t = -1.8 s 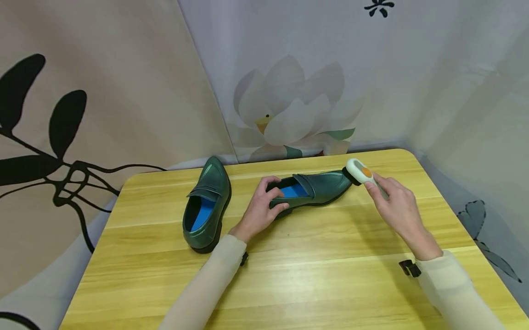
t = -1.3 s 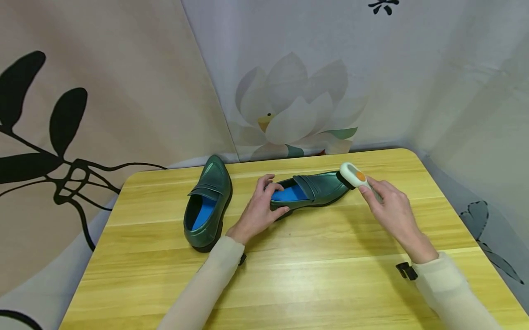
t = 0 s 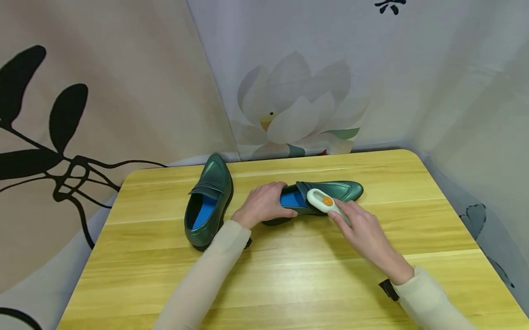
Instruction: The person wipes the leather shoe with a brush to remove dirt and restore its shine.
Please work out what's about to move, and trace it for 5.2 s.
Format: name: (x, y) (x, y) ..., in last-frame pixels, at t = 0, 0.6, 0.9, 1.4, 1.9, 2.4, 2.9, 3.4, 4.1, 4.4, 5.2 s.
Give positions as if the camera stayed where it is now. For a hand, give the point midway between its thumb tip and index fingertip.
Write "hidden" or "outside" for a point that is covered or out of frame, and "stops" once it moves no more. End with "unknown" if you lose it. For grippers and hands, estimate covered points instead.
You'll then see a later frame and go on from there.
white and orange shoe brush: (324, 202) (309, 186) (322, 212) (306, 181) (333, 197) (318, 183) (324, 190) (323, 189) (324, 190) (331, 204) (325, 197)
right hand: (325, 206) (312, 191) (324, 214) (307, 186) (334, 203) (320, 188) (326, 196) (325, 195) (326, 195) (331, 211) (325, 203)

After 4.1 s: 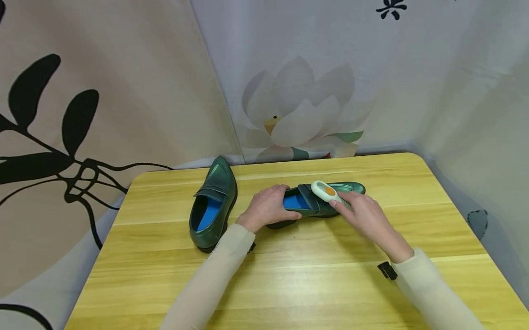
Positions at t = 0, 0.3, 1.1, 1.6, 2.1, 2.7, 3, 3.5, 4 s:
white and orange shoe brush: (326, 192) (334, 207) (328, 200) (319, 179) (346, 199) (350, 192) (359, 187) (346, 185) (332, 180)
right hand: (329, 197) (334, 214) (328, 205) (320, 188) (346, 206) (351, 201) (356, 194) (345, 192) (331, 189)

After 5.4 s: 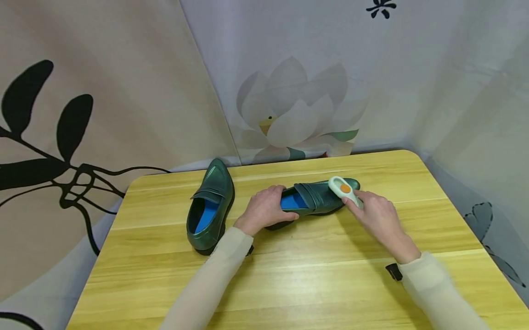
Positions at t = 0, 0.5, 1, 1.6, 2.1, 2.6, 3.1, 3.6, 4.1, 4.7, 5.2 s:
green leather loafer: (310, 200) (310, 200) (310, 200) (310, 199) (309, 199) (317, 185) (317, 186) (316, 189) (316, 192) stops
white and orange shoe brush: (343, 190) (357, 187) (358, 186) (368, 181) (374, 178) (381, 175) (383, 177) (380, 179) (366, 174) (377, 180) (339, 174)
left hand: (286, 202) (287, 202) (287, 202) (286, 202) (285, 204) (287, 189) (288, 191) (292, 195) (287, 194) stops
right hand: (345, 196) (355, 195) (359, 194) (367, 188) (375, 186) (381, 184) (383, 185) (381, 187) (366, 180) (376, 186) (343, 179)

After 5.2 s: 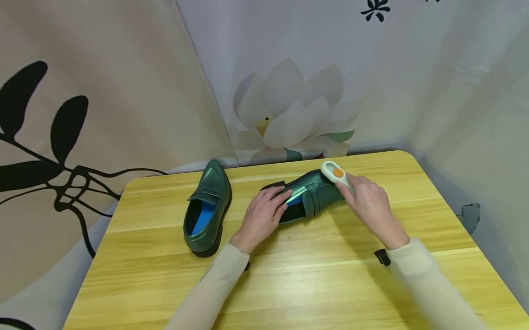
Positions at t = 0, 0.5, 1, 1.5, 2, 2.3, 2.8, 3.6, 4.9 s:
white and orange shoe brush: (336, 174) (367, 180) (363, 181) (327, 180) (360, 184) (331, 186) (363, 188) (333, 177) (377, 186)
left hand: (285, 198) (280, 199) (272, 201) (271, 201) (270, 205) (269, 204) (273, 201) (270, 205) (271, 205)
right hand: (339, 180) (367, 187) (365, 187) (332, 184) (363, 189) (336, 191) (366, 193) (342, 180) (380, 192)

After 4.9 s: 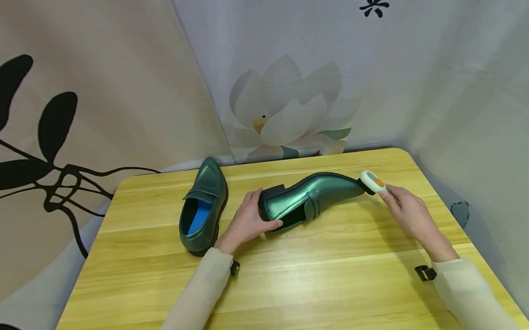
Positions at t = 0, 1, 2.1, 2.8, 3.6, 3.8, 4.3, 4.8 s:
white and orange shoe brush: (374, 183) (344, 172) (323, 180) (326, 181) (295, 190) (292, 189) (285, 190) (301, 183)
right hand: (377, 189) (343, 179) (326, 185) (329, 185) (301, 189) (299, 189) (292, 189) (304, 184)

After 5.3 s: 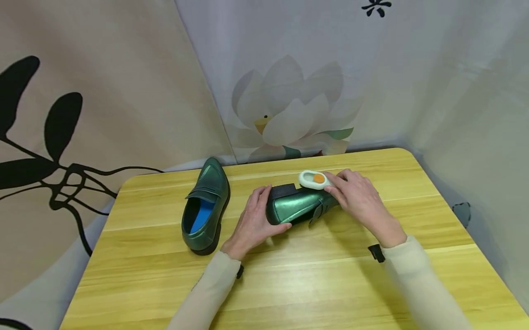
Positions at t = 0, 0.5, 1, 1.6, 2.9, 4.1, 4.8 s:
white and orange shoe brush: (315, 181) (339, 176) (355, 179) (366, 183) (321, 189) (300, 204) (341, 182)
right hand: (319, 182) (343, 181) (359, 187) (370, 197) (324, 196) (306, 209) (343, 191)

